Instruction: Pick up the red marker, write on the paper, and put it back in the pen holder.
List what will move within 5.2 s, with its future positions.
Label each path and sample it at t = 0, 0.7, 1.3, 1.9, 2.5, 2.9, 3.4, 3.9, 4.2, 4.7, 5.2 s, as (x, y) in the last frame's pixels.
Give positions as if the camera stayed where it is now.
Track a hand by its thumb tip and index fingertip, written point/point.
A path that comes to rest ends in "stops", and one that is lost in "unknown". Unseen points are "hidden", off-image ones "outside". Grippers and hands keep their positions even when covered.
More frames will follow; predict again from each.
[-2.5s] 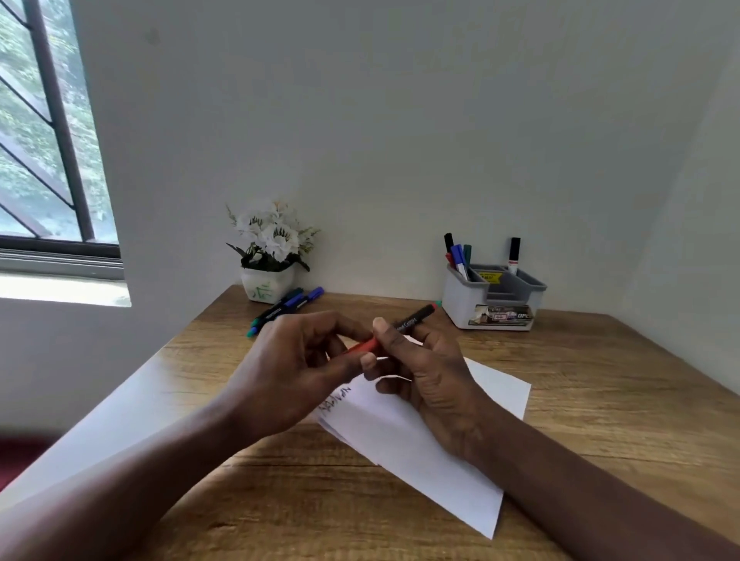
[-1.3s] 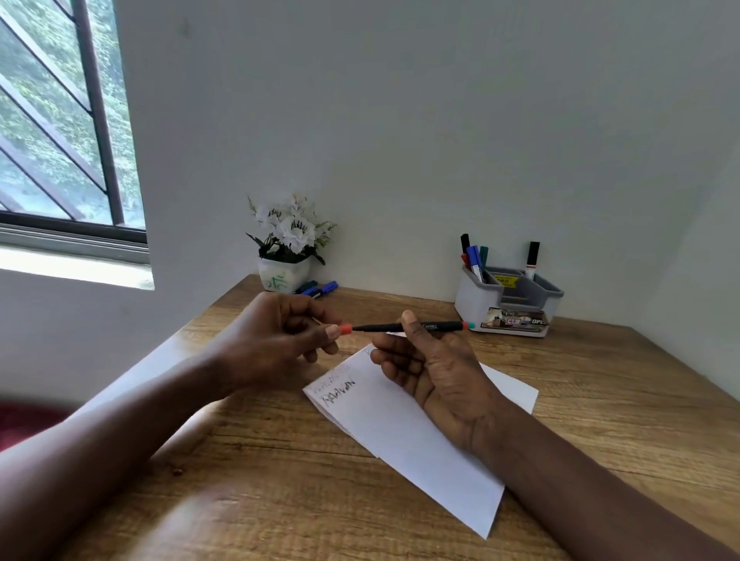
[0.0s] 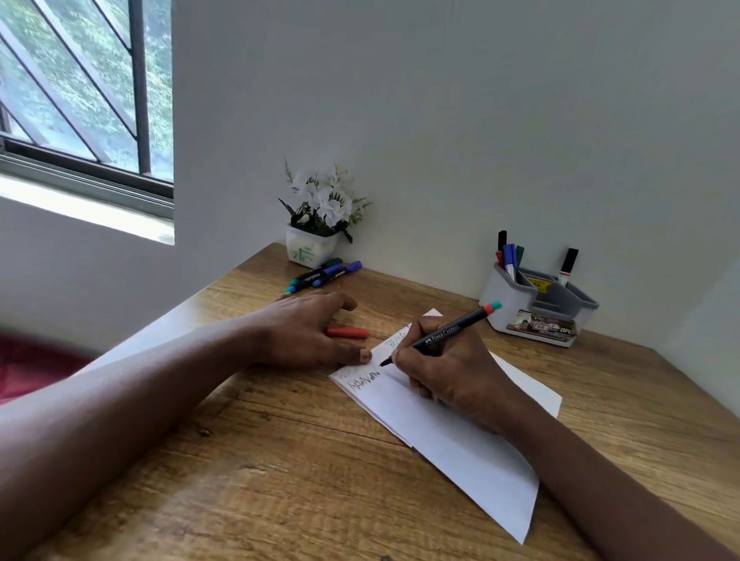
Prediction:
red marker with black barrel: (445, 332) (443, 336) (450, 332) (449, 331) (451, 330) (452, 329) (450, 329) (469, 327) (470, 330) (462, 321) (466, 318)
red marker cap: (347, 333) (347, 333) (347, 333) (348, 333) (346, 333) (346, 333) (346, 333) (357, 318) (376, 310) (381, 318) (407, 320)
left hand: (373, 351)/(362, 301) (374, 351)/(365, 307) (373, 351)/(365, 308) (373, 351)/(366, 309) (373, 352)/(365, 312) (372, 351)/(364, 311) (369, 350)/(362, 311) (353, 318)/(356, 317) (369, 312)/(371, 307) (372, 318)/(384, 313) (394, 320)/(393, 324)
right hand: (394, 353)/(403, 357) (391, 353)/(403, 359) (394, 346)/(407, 356) (398, 346)/(408, 354) (403, 347)/(411, 356) (405, 341)/(410, 348) (407, 335)/(410, 347) (448, 307)/(413, 310) (434, 318)/(426, 316) (429, 316)/(421, 316) (422, 313)/(415, 321)

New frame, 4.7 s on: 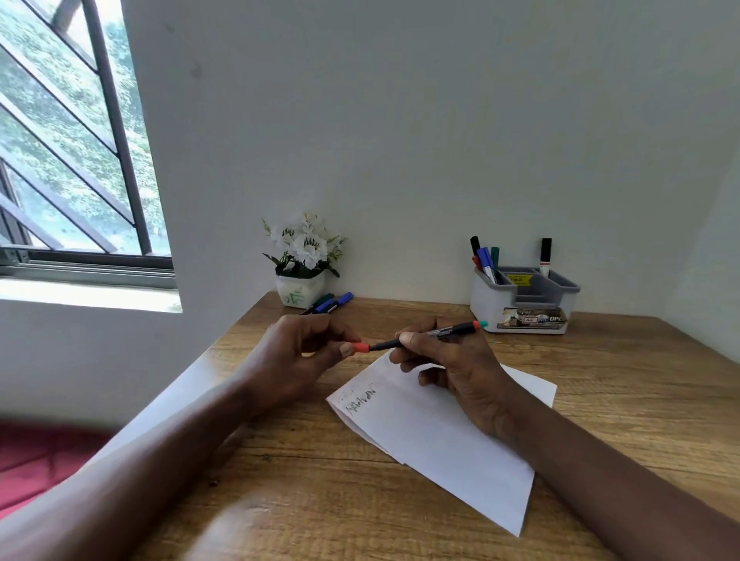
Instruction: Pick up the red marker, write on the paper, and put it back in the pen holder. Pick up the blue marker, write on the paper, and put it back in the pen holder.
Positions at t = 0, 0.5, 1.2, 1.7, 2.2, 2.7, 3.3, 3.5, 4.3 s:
red marker with black barrel: (428, 335) (427, 334) (445, 319) (514, 278) (573, 212) (563, 250) (542, 261) (536, 264) (536, 264)
red marker cap: (360, 347) (380, 345) (390, 334) (490, 258) (563, 188) (578, 224) (532, 254) stops
blue marker with black barrel: (336, 303) (336, 303) (336, 303) (336, 303) (336, 303) (336, 303) (336, 303) (336, 303) (357, 315)
left hand: (353, 348)/(364, 341) (368, 347)/(370, 350) (371, 338)/(371, 339) (379, 361)/(373, 345) (373, 362)/(378, 337) (358, 352)/(378, 337) (376, 365)/(375, 338) stops
right hand: (403, 336)/(397, 336) (390, 336)/(388, 344) (412, 317)/(408, 324) (517, 258)/(495, 259) (563, 229)/(571, 221) (552, 254)/(558, 261) (496, 252)/(487, 238) (406, 297)/(395, 293) (380, 306)/(366, 303)

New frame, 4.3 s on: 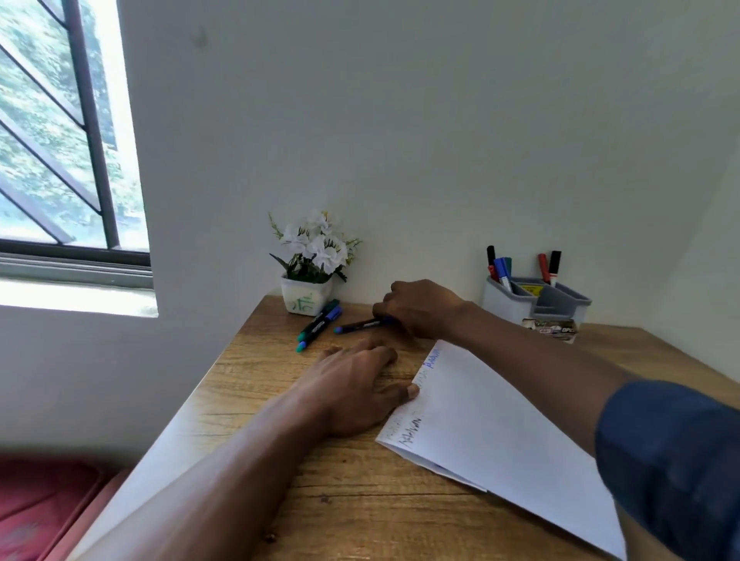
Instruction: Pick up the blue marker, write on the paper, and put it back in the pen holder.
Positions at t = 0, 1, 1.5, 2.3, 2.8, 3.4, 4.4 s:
blue marker with black barrel: (368, 324) (482, 341) (484, 341) (476, 345) (460, 353) (488, 375) (461, 364)
blue marker cap: hidden (416, 349) (413, 354) (376, 368) (365, 367) stops
left hand: (419, 386)/(401, 352) (422, 357)/(433, 334) (419, 362)/(435, 345) (390, 368)/(377, 362) (408, 390)/(358, 360) (403, 385)/(361, 356) (404, 395)/(358, 355)
right hand: (395, 314)/(379, 311) (458, 337)/(444, 346) (456, 336)/(453, 344) (461, 326)/(450, 346) (449, 337)/(438, 354) (436, 373)/(430, 384) (425, 390)/(427, 400)

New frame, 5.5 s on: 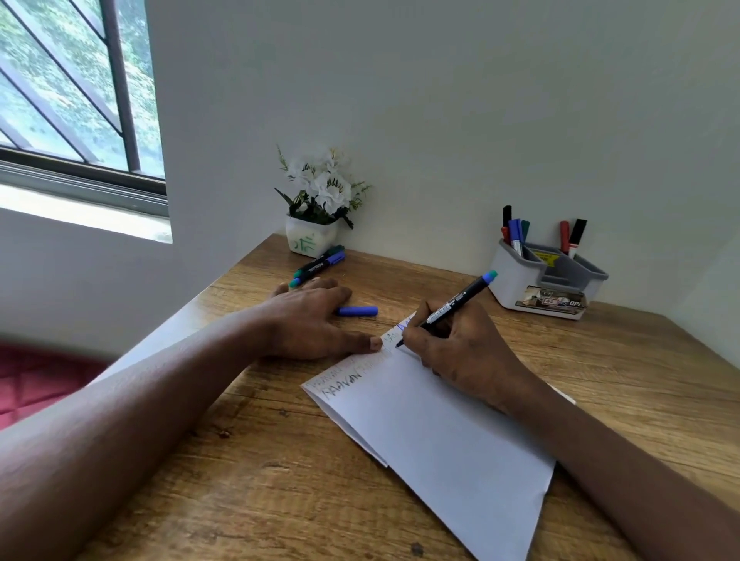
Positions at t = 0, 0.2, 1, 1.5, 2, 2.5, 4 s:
blue marker with black barrel: (449, 308) (451, 308) (456, 311) (457, 311) (476, 310) (482, 312) (503, 302)
blue marker cap: (358, 311) (357, 313) (354, 316) (353, 317) (357, 316) (380, 300) (441, 303)
left hand: (382, 336)/(355, 291) (382, 335)/(356, 290) (383, 336)/(356, 299) (383, 335)/(358, 294) (377, 324)/(361, 289) (361, 294)/(367, 288) (401, 305)/(404, 308)
right hand: (405, 331)/(413, 341) (410, 328)/(421, 341) (414, 324)/(424, 336) (418, 321)/(427, 336) (428, 313)/(423, 315) (442, 296)/(413, 299) (434, 292)/(424, 300)

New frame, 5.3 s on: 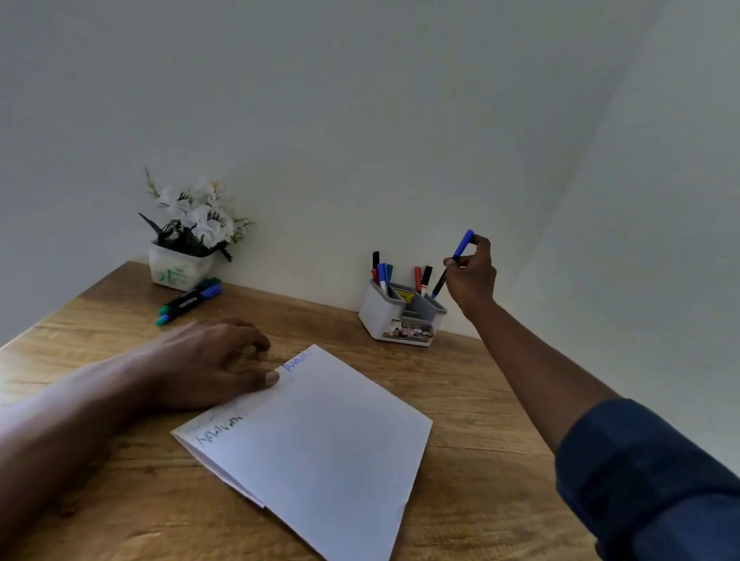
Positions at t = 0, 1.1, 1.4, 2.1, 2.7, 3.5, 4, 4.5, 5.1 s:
blue marker with black barrel: (446, 273) (429, 287) stops
blue marker cap: (464, 243) (432, 274) (424, 281) stops
blue marker with black barrel: (190, 304) (190, 304) (190, 304) (224, 301) (363, 326) (369, 331) (362, 332) (376, 326) (346, 355)
blue marker cap: (210, 291) (210, 291) (210, 291) (256, 299) (306, 332) (314, 339) (296, 340) (250, 344) (242, 354)
left hand: (278, 372)/(276, 346) (281, 375)/(278, 341) (280, 375)/(275, 340) (284, 350)/(272, 344) (296, 335)/(294, 326) (305, 343)/(315, 350) (282, 340)/(299, 348) (247, 347)/(244, 338) (264, 351)/(243, 329)
right hand: (451, 263)/(467, 241) (382, 281)/(378, 273) (260, 296)/(248, 292) (248, 311)/(247, 295) (322, 330)/(319, 333) (339, 328)/(333, 327) (343, 329)/(327, 326) (362, 312)/(352, 324) (323, 341)/(305, 347)

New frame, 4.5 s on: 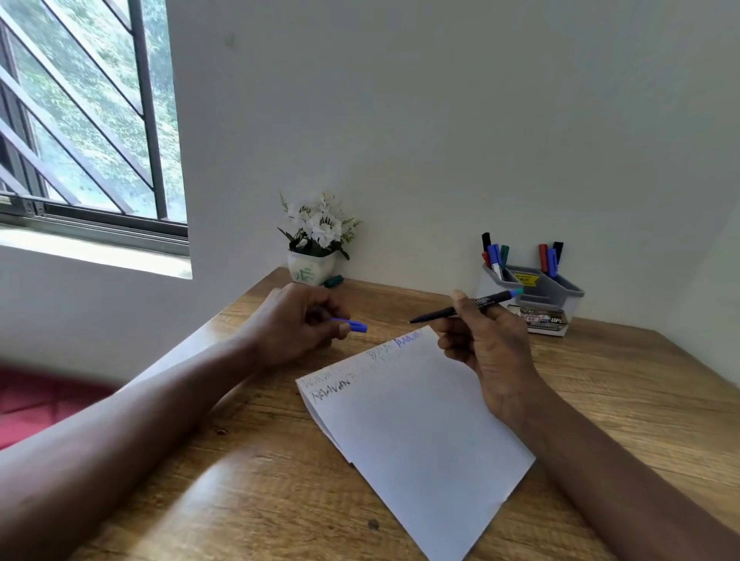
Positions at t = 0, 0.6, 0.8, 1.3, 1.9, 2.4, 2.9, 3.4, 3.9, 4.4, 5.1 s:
blue marker with black barrel: (466, 307) (434, 336) (434, 338) (436, 337) (428, 323) (430, 321) (431, 321) (432, 321) (435, 320) (435, 321) (464, 320)
white paper: (419, 426) (419, 426) (409, 442) (410, 446) (407, 440) stops
left hand: (349, 328)/(346, 320) (363, 332)/(350, 314) (369, 342)/(346, 313) (369, 352)/(345, 331) (368, 352)/(346, 329) (368, 352)/(351, 318) (368, 352)/(351, 318) (367, 352)/(351, 318) (368, 352)/(352, 318) (368, 351)/(353, 317) (358, 327)/(357, 321)
right hand: (454, 293)/(445, 307) (414, 322)/(398, 329) (410, 324)/(394, 333) (403, 354)/(399, 350) (400, 341)/(407, 354) (402, 339)/(410, 351) (401, 337)/(412, 349) (403, 338)/(414, 348) (407, 337)/(416, 347) (407, 336)/(415, 347) (437, 311)/(414, 311)

